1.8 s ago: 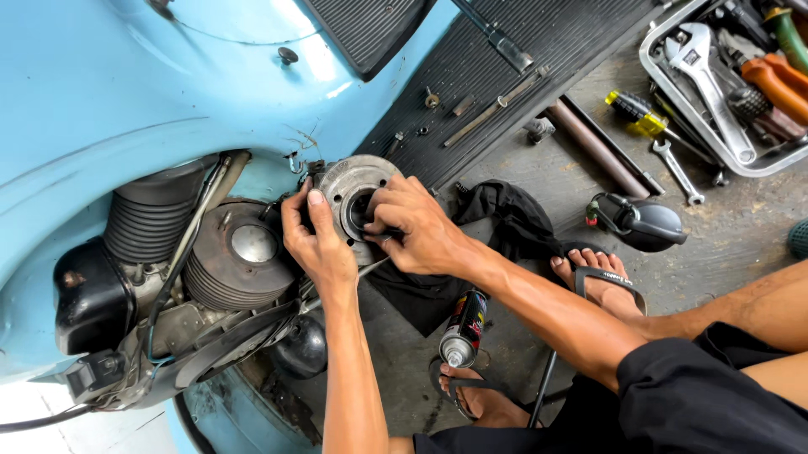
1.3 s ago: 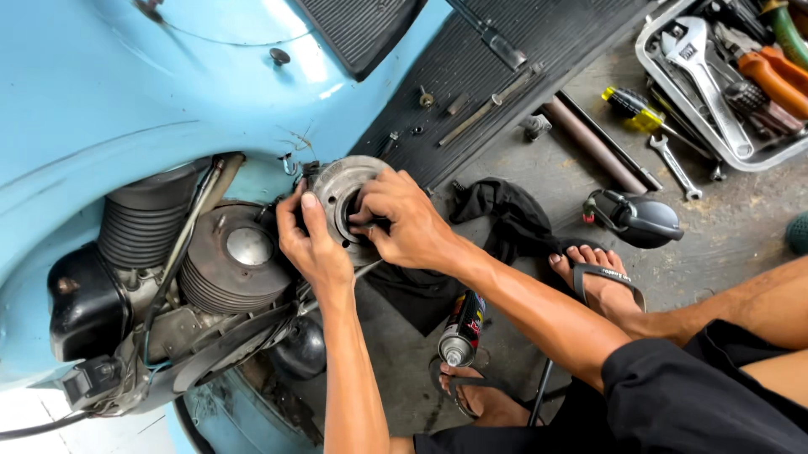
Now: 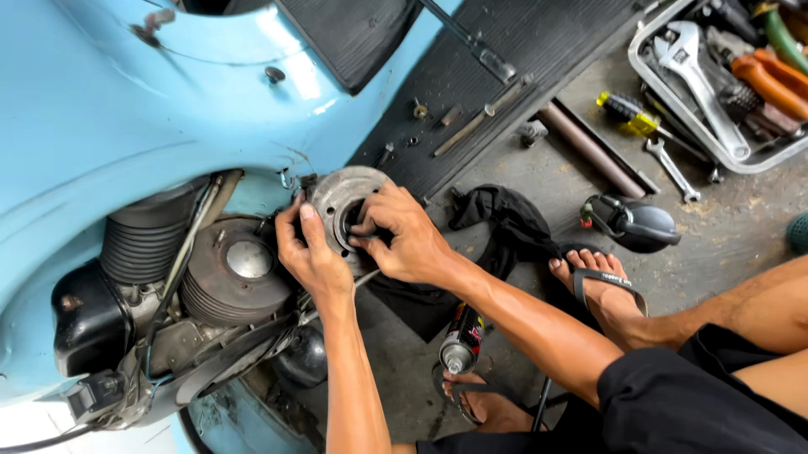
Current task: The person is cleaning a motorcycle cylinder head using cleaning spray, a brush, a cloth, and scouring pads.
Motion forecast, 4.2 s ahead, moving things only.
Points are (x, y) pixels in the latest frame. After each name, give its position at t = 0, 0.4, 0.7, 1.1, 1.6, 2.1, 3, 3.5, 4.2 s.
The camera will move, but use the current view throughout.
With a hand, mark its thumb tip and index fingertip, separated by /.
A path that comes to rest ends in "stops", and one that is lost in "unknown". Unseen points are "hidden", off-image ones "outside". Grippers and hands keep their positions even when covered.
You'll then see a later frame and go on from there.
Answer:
small dark scouring pad: (376, 235) (373, 229) (373, 220) (371, 219) (373, 216) (374, 215) (371, 219) (372, 217) (372, 210)
right hand: (347, 235)/(366, 238) (346, 226)/(360, 229) (346, 218)/(360, 219) (344, 221)/(358, 219) (347, 215)/(361, 215) (348, 217)/(360, 213) (347, 223)/(359, 219) (351, 219)/(358, 218) (350, 212)/(361, 207)

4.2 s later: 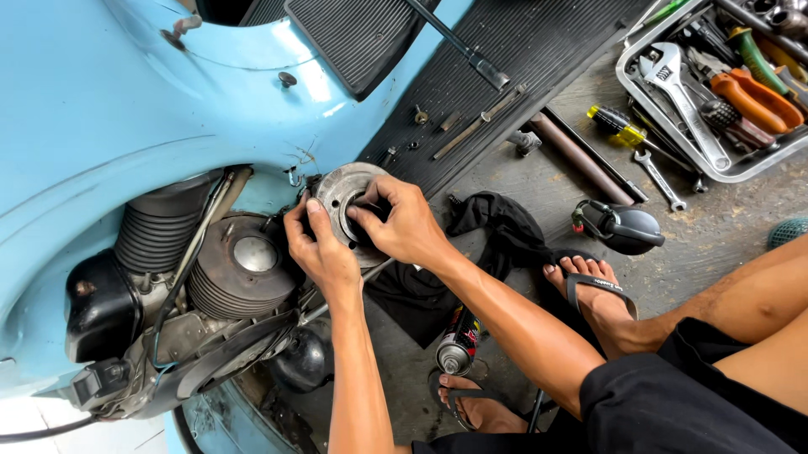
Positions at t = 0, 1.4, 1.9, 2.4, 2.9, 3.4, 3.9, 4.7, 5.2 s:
small dark scouring pad: (374, 208) (374, 204) (439, 192) (394, 188) (401, 194) (430, 203) (377, 195) (384, 177) (431, 166)
left hand: (311, 203)/(311, 198) (311, 204)/(310, 197) (314, 199)/(326, 198) stops
right hand: (353, 209)/(364, 205) (354, 204)/(362, 197) (425, 190)/(425, 180) (371, 203)/(361, 186) (376, 196)/(380, 192) (408, 218)/(398, 212) (375, 206)/(357, 209) (386, 193)/(376, 202) (417, 168)/(412, 152)

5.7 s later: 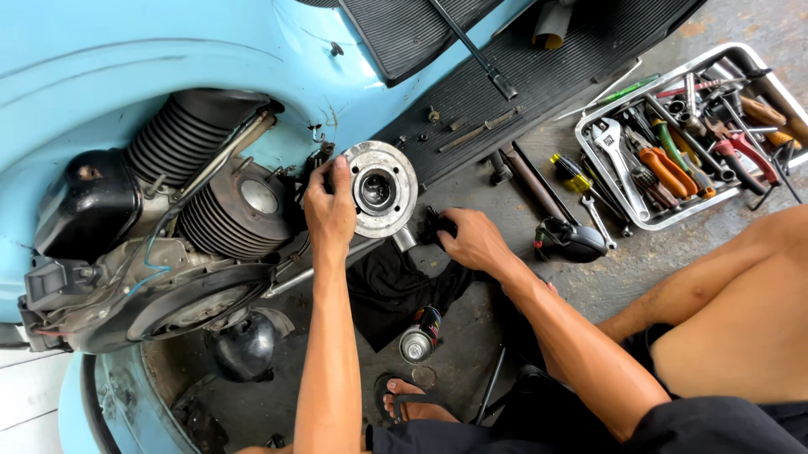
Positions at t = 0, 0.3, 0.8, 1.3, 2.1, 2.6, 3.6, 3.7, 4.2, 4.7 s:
round finned metal cylinder head: (375, 189) (361, 191) (363, 191) (359, 191) (364, 192) (351, 175) (350, 233) (347, 238) (345, 241) (346, 234)
small dark scouring pad: (444, 226) (470, 225) (464, 226) hidden hidden hidden hidden hidden hidden hidden
small black-handled brush: hidden hidden hidden (455, 228) (433, 236) (438, 220) (414, 263) (414, 251) (407, 258) (404, 278)
black cloth: (409, 277) (409, 277) (409, 277) (404, 284) (396, 304) stops
left hand: (339, 156)/(335, 162) (324, 165)/(322, 167) (335, 163)/(327, 164) (324, 164)/(322, 166) (326, 170)/(329, 168) (353, 174)/(316, 152) (328, 222)/(300, 203) (325, 227)/(300, 211) (296, 238)/(281, 224) (291, 238)/(284, 227)
right hand: (440, 230)/(437, 223) (463, 232)/(467, 224) (465, 233)/(459, 206) (441, 273)/(450, 269) (446, 246)/(450, 236) (454, 230)/(461, 231) (432, 275)/(441, 287) (436, 256)/(453, 278) (428, 281)/(440, 291) (430, 294)/(435, 305)

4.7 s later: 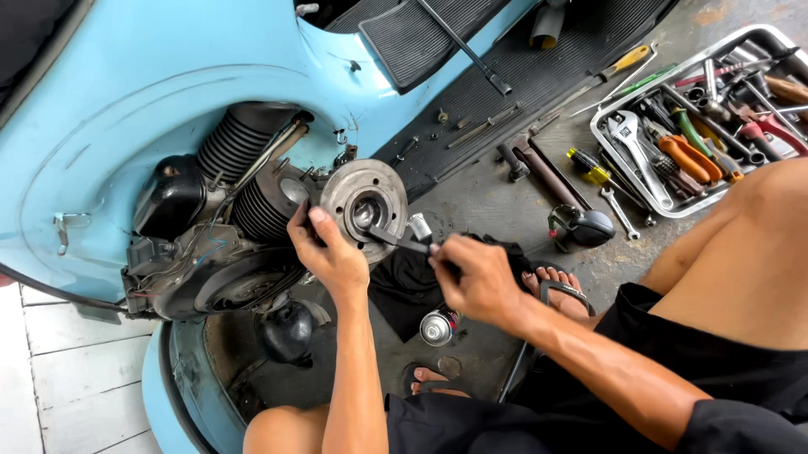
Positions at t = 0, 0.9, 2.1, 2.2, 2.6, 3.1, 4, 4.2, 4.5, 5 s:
round finned metal cylinder head: (362, 211) (357, 222) (351, 227) (352, 227) (365, 223) (364, 234) (359, 244) (365, 248) (363, 248) (355, 245)
small black-handled brush: (412, 246) (410, 239) (404, 234) (405, 230) (399, 216) (402, 238) (384, 251) (376, 261) (383, 282) (380, 279)
left hand: (316, 213)/(312, 207) (316, 225)/(310, 215) (331, 233)/(309, 220) (320, 229)/(303, 223) (309, 232)/(326, 235) (306, 240)/(326, 246) (301, 246)/(320, 250) (306, 252)/(324, 245) (302, 258)/(319, 235) (292, 259)/(310, 236)
right hand: (437, 262)/(440, 270) (439, 250)/(447, 255) (438, 249)/(447, 263) (439, 245)/(448, 261) (430, 231)/(443, 252) (429, 251)/(435, 260) (420, 259)/(383, 240) (407, 267)/(378, 247) (399, 290)/(382, 280) (386, 281)/(386, 291)

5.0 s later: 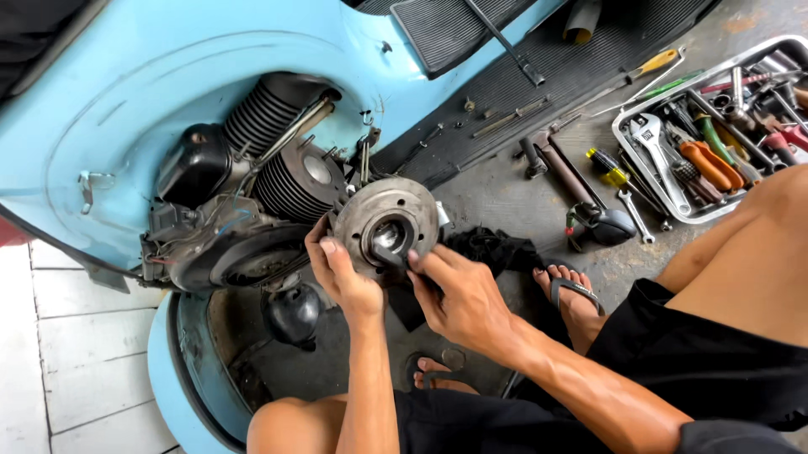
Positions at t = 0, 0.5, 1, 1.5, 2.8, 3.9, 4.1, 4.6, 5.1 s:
round finned metal cylinder head: (386, 230) (383, 231) (381, 232) (376, 228) (363, 235) (372, 237) (377, 241) stops
small black-handled brush: (409, 265) (398, 268) (395, 262) (417, 266) (418, 247) (421, 226) (446, 244) (416, 245) (450, 219)
left hand: (323, 237)/(341, 216) (328, 246)/(339, 220) (323, 247)/(336, 222) (327, 253)/(329, 223) (334, 260)/(312, 233) (330, 236)/(322, 231) (322, 238)/(328, 238) (327, 237)/(331, 237) (311, 236)/(340, 229)
right hand: (414, 268)/(412, 278) (399, 267)/(403, 282) (398, 261)/(400, 277) (423, 273)/(424, 281) (425, 259)/(429, 261) (432, 239)/(424, 236) (446, 250)/(451, 248) (424, 256)/(426, 259) (450, 230)/(452, 226)

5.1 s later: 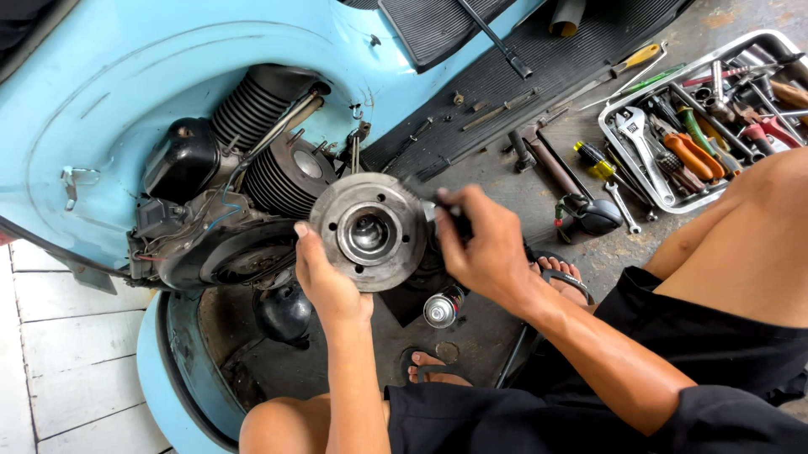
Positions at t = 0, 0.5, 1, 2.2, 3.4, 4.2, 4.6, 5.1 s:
round finned metal cylinder head: (367, 231) (364, 232) (363, 230) (361, 230) (354, 242) (351, 236) stops
small black-handled brush: (441, 203) (408, 222) (378, 256) (394, 235) (433, 214) (410, 248) (410, 251) (408, 263)
left hand: (301, 222)/(330, 216) (300, 229)/(323, 230) (303, 235)/(325, 237) (310, 237)/(314, 229) (276, 243)/(301, 234) (315, 247)/(298, 235) stops
right hand: (441, 214)/(442, 210) (404, 230)/(402, 226) (382, 268)/(384, 275) (398, 242)/(397, 249) (447, 218)/(437, 211) (415, 266)/(418, 265) (410, 264)/(412, 265) (413, 272)/(414, 272)

